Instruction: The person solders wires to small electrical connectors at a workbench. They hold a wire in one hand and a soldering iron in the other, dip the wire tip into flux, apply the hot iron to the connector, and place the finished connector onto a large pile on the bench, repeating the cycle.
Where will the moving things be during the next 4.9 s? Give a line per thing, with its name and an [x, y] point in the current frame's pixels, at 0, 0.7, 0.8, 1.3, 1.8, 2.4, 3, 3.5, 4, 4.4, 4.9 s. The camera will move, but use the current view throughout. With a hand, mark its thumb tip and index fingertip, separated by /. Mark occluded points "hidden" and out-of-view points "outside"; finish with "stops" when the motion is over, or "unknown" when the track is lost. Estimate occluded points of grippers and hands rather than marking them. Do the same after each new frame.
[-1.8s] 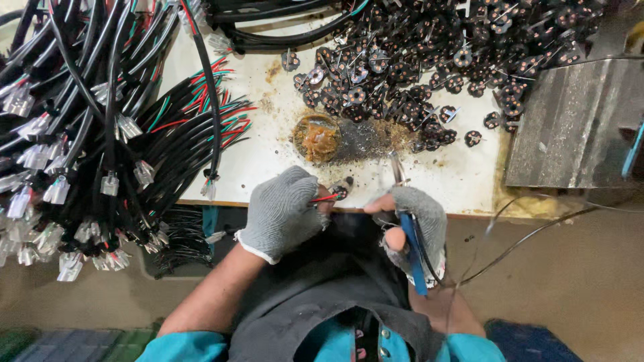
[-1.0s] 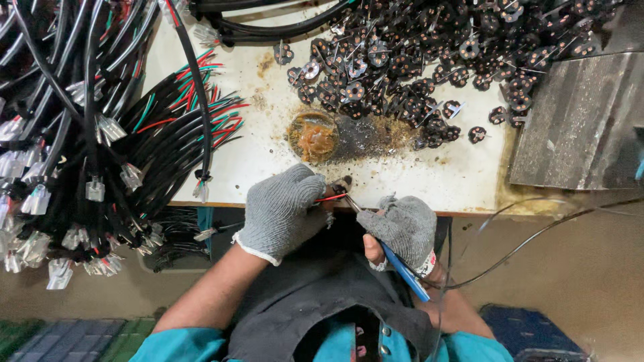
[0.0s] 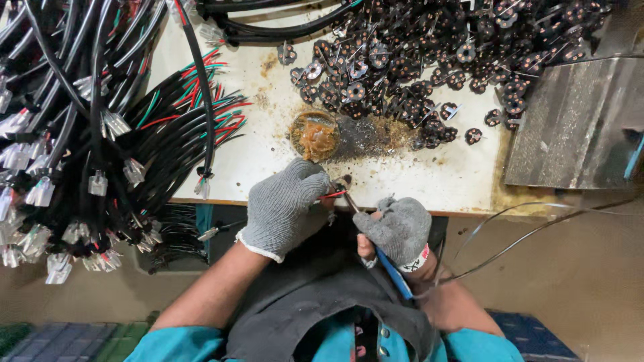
blue-handled soldering iron: [380, 251] [388, 250] [386, 249] [378, 256] [381, 253] [387, 200] [384, 209] [389, 217] [392, 236] [389, 226] [419, 197]
thin black cable with red and green leads: [320, 198] [319, 198] [320, 198] [322, 198] [321, 198] [326, 197] [324, 199] [330, 206] [324, 225] [323, 228] [260, 156]
round black connector: [339, 186] [339, 186] [339, 186] [339, 186] [339, 186] [340, 190] [339, 188] [336, 194] [332, 199] [328, 200] [255, 115]
left hand: [330, 201]/[329, 189] [326, 204]/[328, 188] [325, 207]/[327, 188] [330, 204]/[326, 191] [329, 207]/[328, 189] [329, 208]/[326, 189] [329, 209]/[326, 193] [325, 222]/[321, 208] [328, 231]/[323, 228] [326, 237]/[320, 229] [286, 155]/[273, 157]
right hand: [358, 228]/[364, 229] [369, 233]/[362, 220] [364, 234]/[359, 224] [354, 235]/[366, 248] [360, 233]/[359, 229] [356, 201]/[357, 188] [342, 199]/[354, 198] [349, 207]/[361, 201] [346, 224]/[352, 226] [340, 228]/[348, 228] [369, 183]/[379, 183]

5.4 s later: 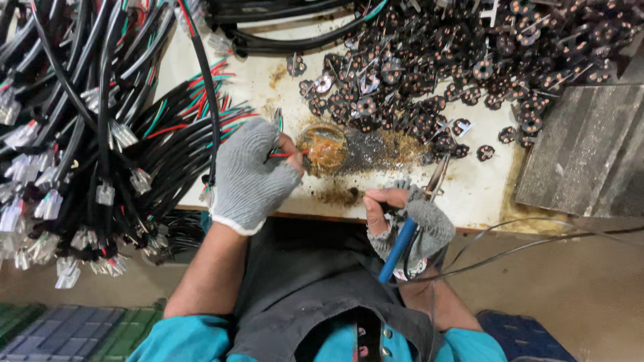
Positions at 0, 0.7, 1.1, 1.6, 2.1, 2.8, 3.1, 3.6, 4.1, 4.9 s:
blue-handled soldering iron: [412, 221] [391, 231] [358, 230] [363, 219] [359, 220] [373, 257] [366, 261] [373, 257] [368, 261] [391, 242]
thin black cable with red and green leads: [273, 154] [321, 227] [323, 253] [308, 206] [312, 207] [319, 203] stops
round black connector: [278, 116] [340, 216] [336, 234] [325, 199] [324, 198] stops
left hand: [296, 161]/[285, 156] [322, 234]/[319, 233] [317, 262]/[309, 252] [315, 217]/[308, 205] [319, 210]/[312, 201] [322, 209]/[316, 199] [324, 206]/[319, 199] [324, 207]/[317, 198] [323, 207]/[318, 197] [322, 201]/[317, 195]
right hand: [370, 200]/[378, 196] [340, 227]/[355, 215] [345, 224]/[344, 215] [337, 211]/[342, 210] [328, 211]/[338, 208] [352, 243]/[348, 227] [352, 249]/[344, 232] [354, 243]/[353, 231] [351, 240]/[345, 239] [361, 232]/[367, 218]

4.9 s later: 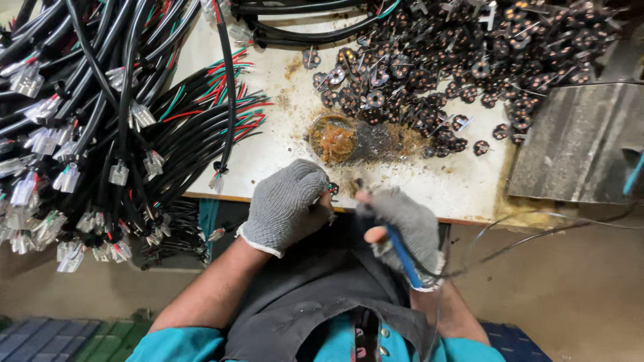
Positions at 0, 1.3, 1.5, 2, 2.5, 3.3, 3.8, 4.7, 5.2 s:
blue-handled soldering iron: [392, 233] [420, 176] [383, 223] [375, 197] [371, 211] [392, 216] [406, 211] stops
thin black cable with red and green leads: [323, 194] [326, 194] [326, 194] [325, 192] [325, 190] [327, 205] [376, 69] hidden hidden
round black connector: [333, 188] [334, 189] [335, 189] [334, 187] [335, 185] [358, 200] outside hidden hidden
round black connector: hidden hidden [355, 199] [356, 187] [356, 175] stops
left hand: [326, 194]/[321, 187] [327, 193]/[323, 188] [327, 193]/[323, 187] [327, 192]/[324, 185] [328, 191]/[325, 184] [334, 214]/[328, 186] [356, 107]/[351, 51] outside/[333, 355] [282, 302]/[313, 280]
right hand: [363, 224]/[369, 211] [393, 145]/[414, 140] [369, 203]/[366, 194] [359, 199]/[357, 184] [356, 196]/[351, 195] [349, 207]/[363, 187] [361, 196]/[381, 178] [373, 189]/[378, 179] [378, 192]/[378, 181]

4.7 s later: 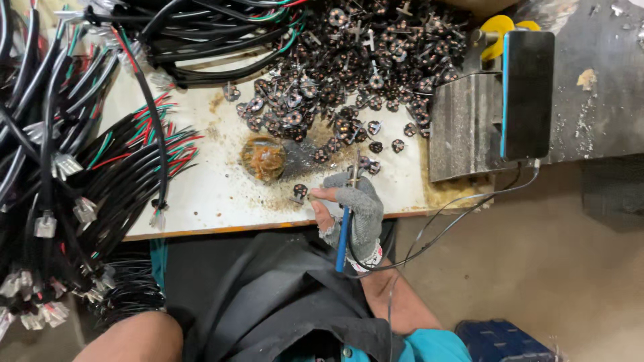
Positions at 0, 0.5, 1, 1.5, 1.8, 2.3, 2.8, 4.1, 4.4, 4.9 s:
blue-handled soldering iron: [347, 213] [349, 214] [325, 238] [336, 236] [336, 222] [336, 221] [338, 222] [360, 223] [362, 225] [367, 230]
thick black cable with clear plug: [156, 116] [156, 116] [156, 116] [156, 116] [156, 116] [156, 116] [170, 126] [253, 57] hidden hidden
thin black cable with red and green leads: hidden hidden hidden hidden hidden hidden hidden [284, 235] [283, 238] [302, 233]
left hand: outside/[293, 360] [246, 331]/[276, 301] [273, 293]/[269, 271] [278, 280]/[284, 276] [288, 270]/[280, 271] [182, 187]/[153, 163] [198, 193]/[177, 175] [268, 110]/[237, 94] [195, 75]/[178, 57] [311, 251]/[299, 216]
right hand: [318, 201]/[320, 190] [322, 202]/[319, 191] [311, 228]/[309, 211] [309, 224]/[299, 195] [304, 218]/[303, 199] [301, 214]/[306, 201] [301, 218]/[305, 202] [321, 233]/[324, 226] [318, 232]/[320, 225] [321, 240]/[320, 230]

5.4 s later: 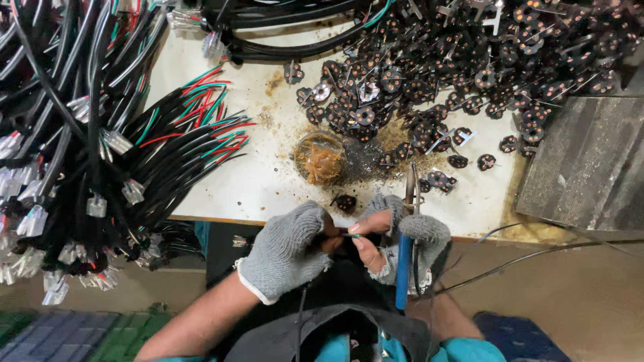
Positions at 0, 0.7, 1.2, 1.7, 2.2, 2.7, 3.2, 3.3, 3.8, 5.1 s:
blue-handled soldering iron: [406, 238] [392, 243] [407, 233] [395, 237] [400, 242] [404, 234] [401, 251] [402, 249] [411, 243] [387, 233]
thin black cable with red and green leads: [339, 232] [333, 262] [321, 238] [329, 238] [323, 235] [326, 224] [330, 223] [328, 224] [327, 252] [274, 169]
left hand: [337, 244]/[327, 234] [329, 268]/[324, 251] [330, 247]/[324, 237] [327, 242]/[323, 237] [334, 243]/[318, 234] [314, 237]/[320, 227] [329, 242]/[326, 233] [331, 241]/[330, 232] [334, 269]/[323, 256] [291, 176]/[279, 167]
right hand: [360, 243]/[362, 230] [354, 252]/[358, 243] [354, 250]/[360, 233] [346, 232]/[351, 231] [349, 233]/[352, 231] [353, 230]/[363, 228] [357, 240]/[354, 228] [358, 242]/[355, 229] [358, 246]/[362, 242] [353, 218]/[366, 217]

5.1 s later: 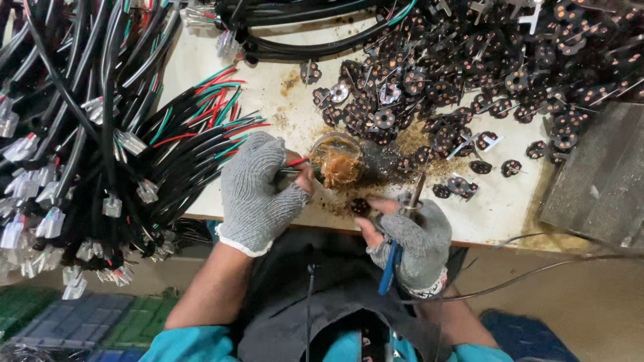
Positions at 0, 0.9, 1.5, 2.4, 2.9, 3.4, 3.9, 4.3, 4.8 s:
blue-handled soldering iron: [401, 236] [397, 276] [394, 274] [390, 275] [398, 274] [391, 272] [392, 273] [411, 254] [405, 248]
thin black cable with red and green leads: [287, 169] [329, 215] [335, 213] [340, 214] stops
left hand: [305, 176]/[292, 167] [333, 228]/[323, 217] [339, 220]/[326, 216] [341, 220]/[333, 213] [343, 217]/[329, 215] [342, 218]/[331, 212] stops
right hand: [366, 219]/[380, 219] [369, 269]/[377, 248] [368, 261]/[367, 248] [366, 251]/[375, 249] [372, 263]/[372, 246] [373, 259]/[367, 246] [375, 258]/[368, 246] [380, 252]/[388, 233] [374, 232]/[381, 230]

